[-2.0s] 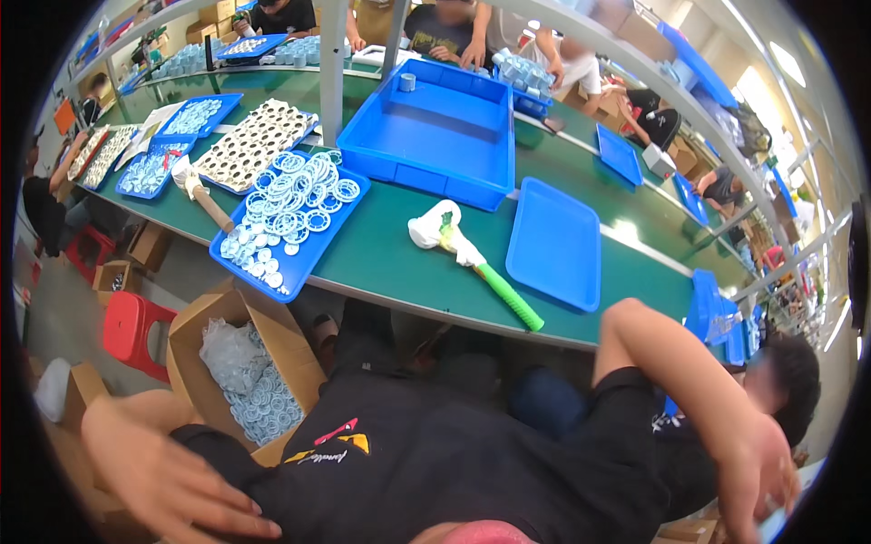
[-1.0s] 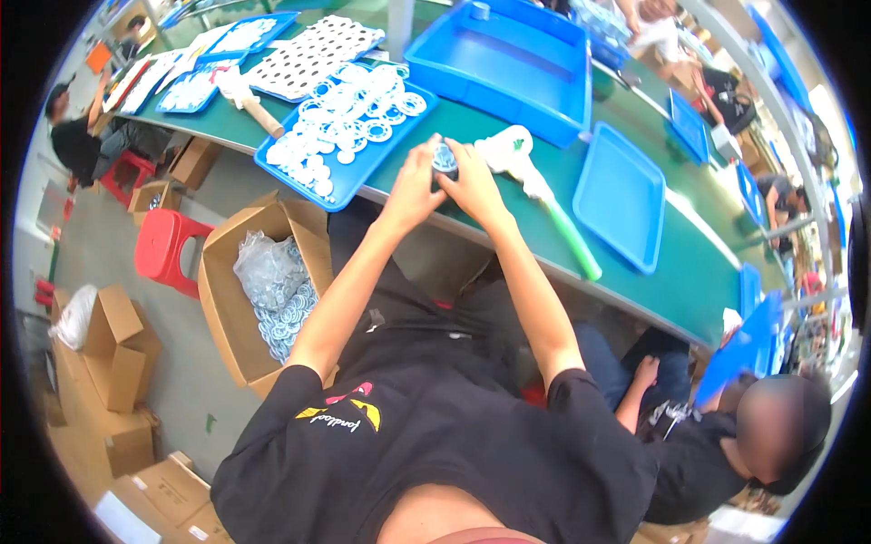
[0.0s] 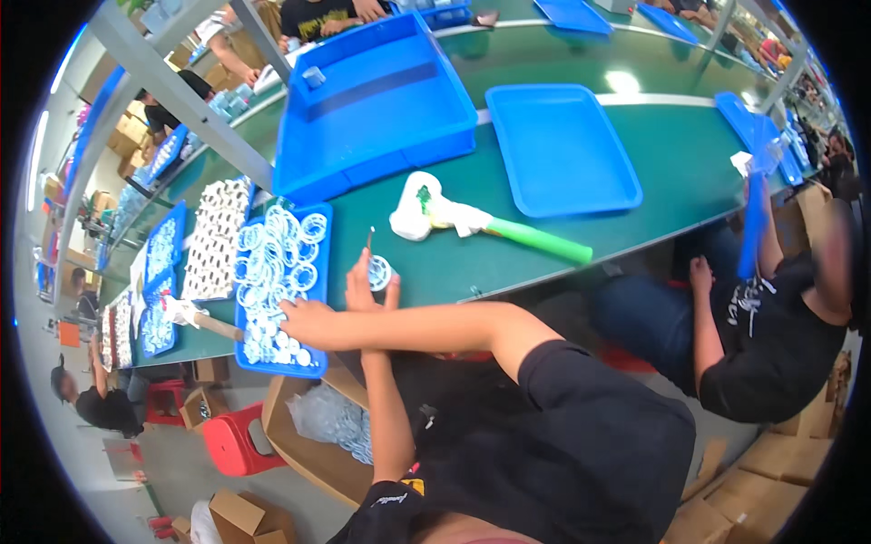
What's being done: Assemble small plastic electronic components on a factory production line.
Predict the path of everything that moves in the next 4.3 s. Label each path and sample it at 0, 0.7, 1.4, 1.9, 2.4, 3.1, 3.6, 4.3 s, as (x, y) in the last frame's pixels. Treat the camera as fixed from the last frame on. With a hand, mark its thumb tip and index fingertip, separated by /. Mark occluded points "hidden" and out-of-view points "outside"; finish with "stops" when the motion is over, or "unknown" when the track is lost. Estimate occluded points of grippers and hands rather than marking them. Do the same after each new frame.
light blue cylindrical motor housing with wire: (377, 275) (384, 270) (385, 271) (392, 261) (386, 272) (429, 265) (427, 266) (434, 265)
small round plastic cap: hidden (480, 247) (384, 269) (384, 268) (385, 268) (430, 261) stops
light blue slotted plastic ring: hidden hidden hidden (301, 271) (425, 242) (478, 254) (476, 258) (432, 261)
left hand: (395, 280)/(365, 252) (402, 275)/(379, 250) (405, 277)/(377, 255) (398, 274)/(377, 259) (407, 284)/(376, 263) (452, 277)/(415, 250) (444, 273)/(430, 248) (452, 279)/(415, 246)
right hand: (300, 331)/(292, 324) (473, 259)/(473, 236) (394, 280)/(384, 262) (308, 282)/(306, 269) (430, 243)/(429, 224) (482, 276)/(485, 239) (478, 278)/(478, 243) (423, 278)/(440, 240)

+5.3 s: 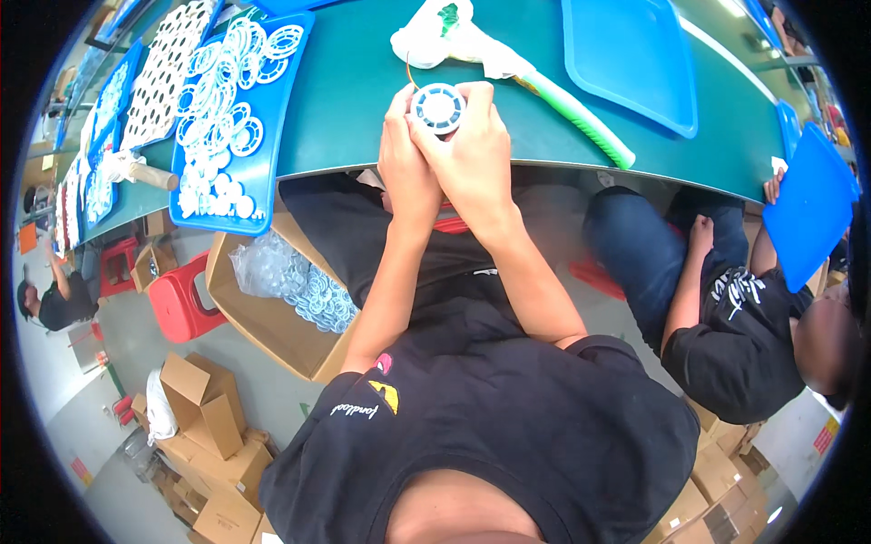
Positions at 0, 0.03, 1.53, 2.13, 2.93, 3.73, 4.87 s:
green-handled mallet with white wrapped head: (510, 67) (510, 67) (584, 108) (673, 134) (548, 110) (560, 86) (657, 58)
left hand: (440, 121)/(407, 90) (434, 120)/(405, 89) (461, 124)/(437, 78) (457, 124)/(425, 79) (453, 116)/(433, 75) (461, 122)/(435, 75) (451, 128)/(421, 73)
right hand: (415, 125)/(458, 97) (415, 125)/(458, 97) (577, 86)/(565, 81) (624, 92)/(630, 79) (523, 126)/(540, 105) (541, 112)/(541, 81) (596, 39)/(594, 17)

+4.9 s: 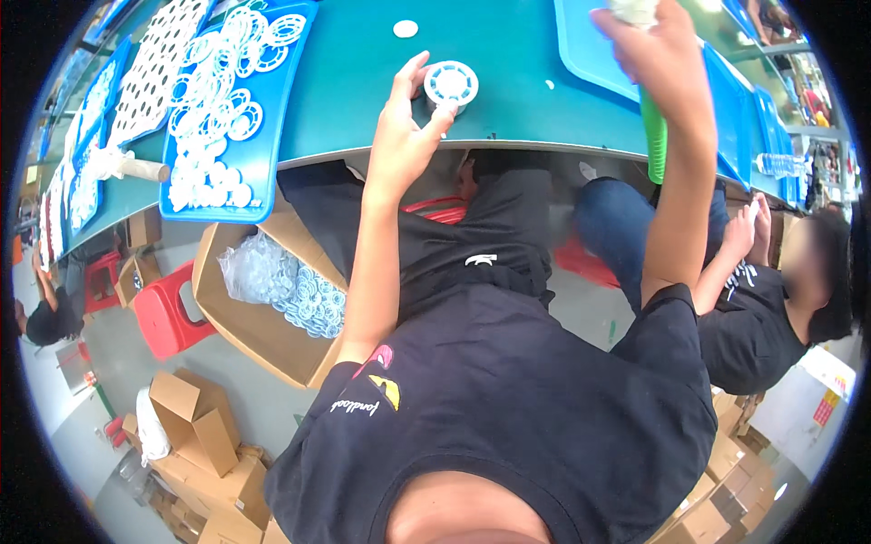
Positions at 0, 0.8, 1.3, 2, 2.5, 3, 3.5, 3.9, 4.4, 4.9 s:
light blue cylindrical motor housing with wire: (449, 88) (447, 91) outside (582, 40) (594, 41) stops
green-handled mallet with white wrapped head: (645, 41) (518, 71) (505, 95) (500, 99) (507, 113) (515, 109) (502, 86) (497, 60) (481, 49) (481, 49)
small round plastic cap: (450, 83) (447, 90) outside (584, 36) (600, 36) stops
light blue slotted plastic ring: (450, 83) (447, 90) outside (584, 36) (600, 36) stops
left hand: (452, 108)/(422, 57) (462, 117)/(428, 62) (566, 17)/outside (590, 58)/(581, 10) (557, 23)/outside outside (150, 51)/outside outside outside unknown
right hand: (593, 23)/(589, 4) (511, 72)/(510, 53) (494, 89)/(496, 67) (483, 96)/(486, 86) (488, 105)/(504, 85) (493, 105)/(513, 90) (476, 86)/(497, 68) (468, 54)/(489, 56) (483, 39)/(512, 36) outside

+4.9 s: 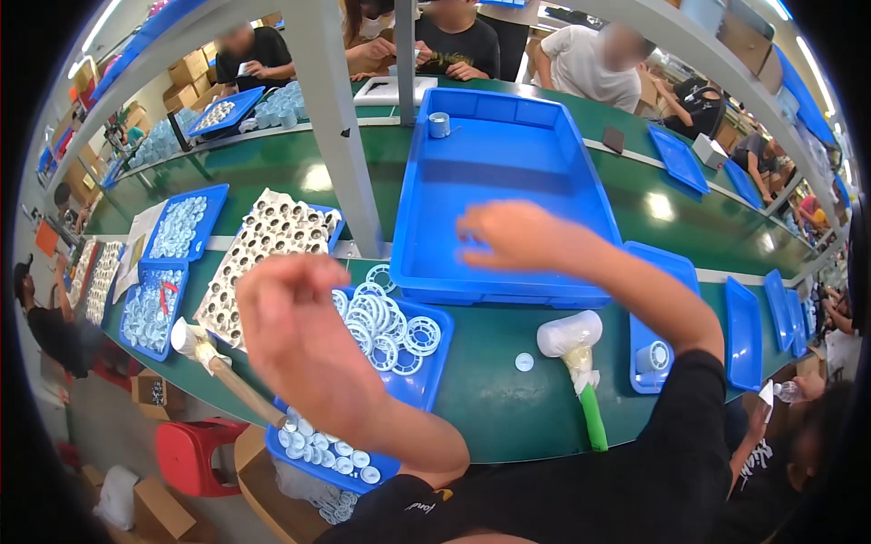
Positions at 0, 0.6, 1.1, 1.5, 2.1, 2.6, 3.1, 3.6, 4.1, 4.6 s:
light blue cylindrical motor housing with wire: (438, 125) (440, 124) (444, 150) (465, 175) (545, 329) (480, 400) stops
left hand: (264, 299)/(291, 258) (284, 315)/(315, 310) (302, 281)/(369, 296) (289, 266)/(356, 264) (318, 400)/(375, 391) (491, 406)/(457, 379) (475, 403)/(448, 379) stops
right hand: (467, 262)/(471, 241) (439, 138)/(446, 112) (439, 152)/(449, 138) (454, 179)/(465, 163) (520, 305)/(533, 304) (484, 358)/(466, 375) (481, 367)/(471, 388) stops

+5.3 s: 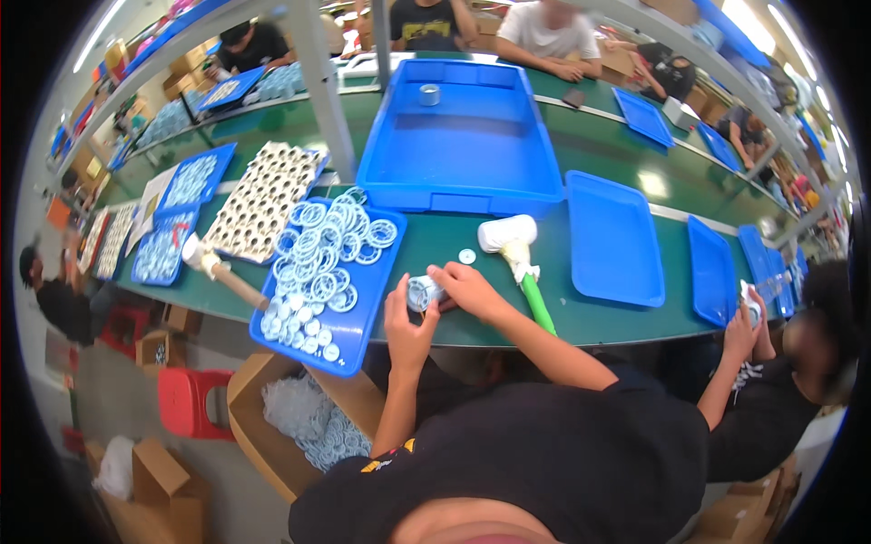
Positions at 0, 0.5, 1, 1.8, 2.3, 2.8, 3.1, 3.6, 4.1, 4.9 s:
light blue cylindrical motor housing with wire: (429, 95) (429, 95) (433, 94) (477, 123) (525, 236) (499, 351) (416, 339) (413, 303) (408, 303) (430, 303)
left hand: (432, 305)/(406, 279) (447, 317)/(423, 292) (442, 328)/(421, 302) (431, 302)/(411, 286) (434, 299)/(402, 280) (482, 369)/(440, 329) (436, 344)/(407, 328) (426, 317)/(386, 307) (428, 310)/(373, 301) (445, 306)/(415, 297)
right hand: (432, 268)/(438, 286) (433, 152)/(443, 150) (425, 105)/(430, 89) (471, 145)/(489, 115) (507, 258)/(536, 229) (517, 334)/(497, 330) (441, 312)/(451, 288) (434, 272)/(446, 243) (328, 354)/(317, 348) (435, 285)/(431, 279)

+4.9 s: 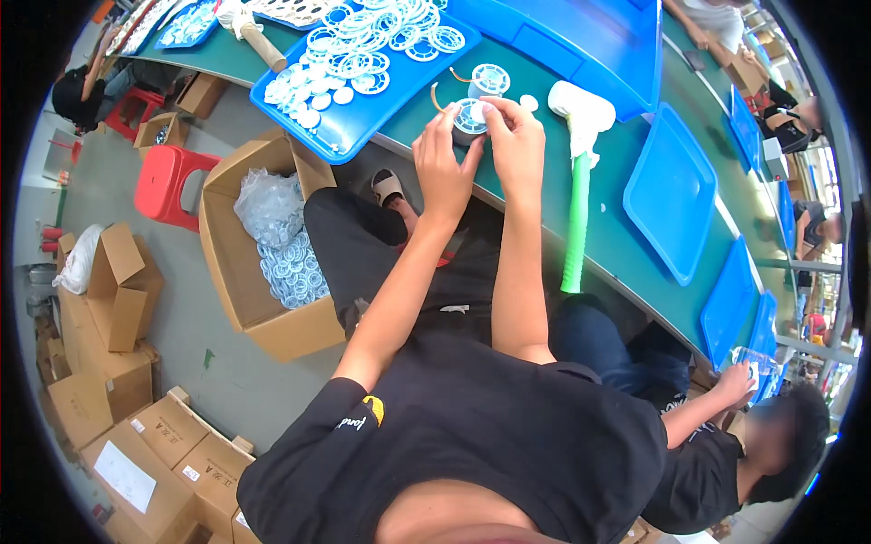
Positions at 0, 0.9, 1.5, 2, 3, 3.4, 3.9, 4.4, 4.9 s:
light blue cylindrical motor housing with wire: (470, 120) (481, 117) (472, 124) (467, 126) (468, 127) (469, 128) (471, 126) (474, 127) (517, 151)
small round plastic cap: (479, 112) (481, 114) (473, 116) (469, 118) (470, 122) (470, 123) (473, 122) (476, 122) (520, 145)
light blue slotted plastic ring: hidden hidden (535, 145) (530, 159) (470, 122) (470, 123) (473, 122) (476, 122) (520, 146)
left hand: (481, 138)/(455, 109) (488, 145)/(465, 118) (491, 141)/(452, 110) (487, 144)/(449, 113) (475, 146)/(450, 118) (475, 144)/(452, 115) (476, 144)/(452, 115) (492, 143)/(455, 109) (530, 172)/(508, 129)
right hand: (484, 108)/(482, 102) (368, 74)/(362, 62) (520, 152)/(541, 153) (514, 170)/(540, 143) (457, 133)/(485, 106) (459, 138)/(482, 106) (461, 135)/(484, 104) (470, 139)/(489, 109) (576, 150)/(605, 145)

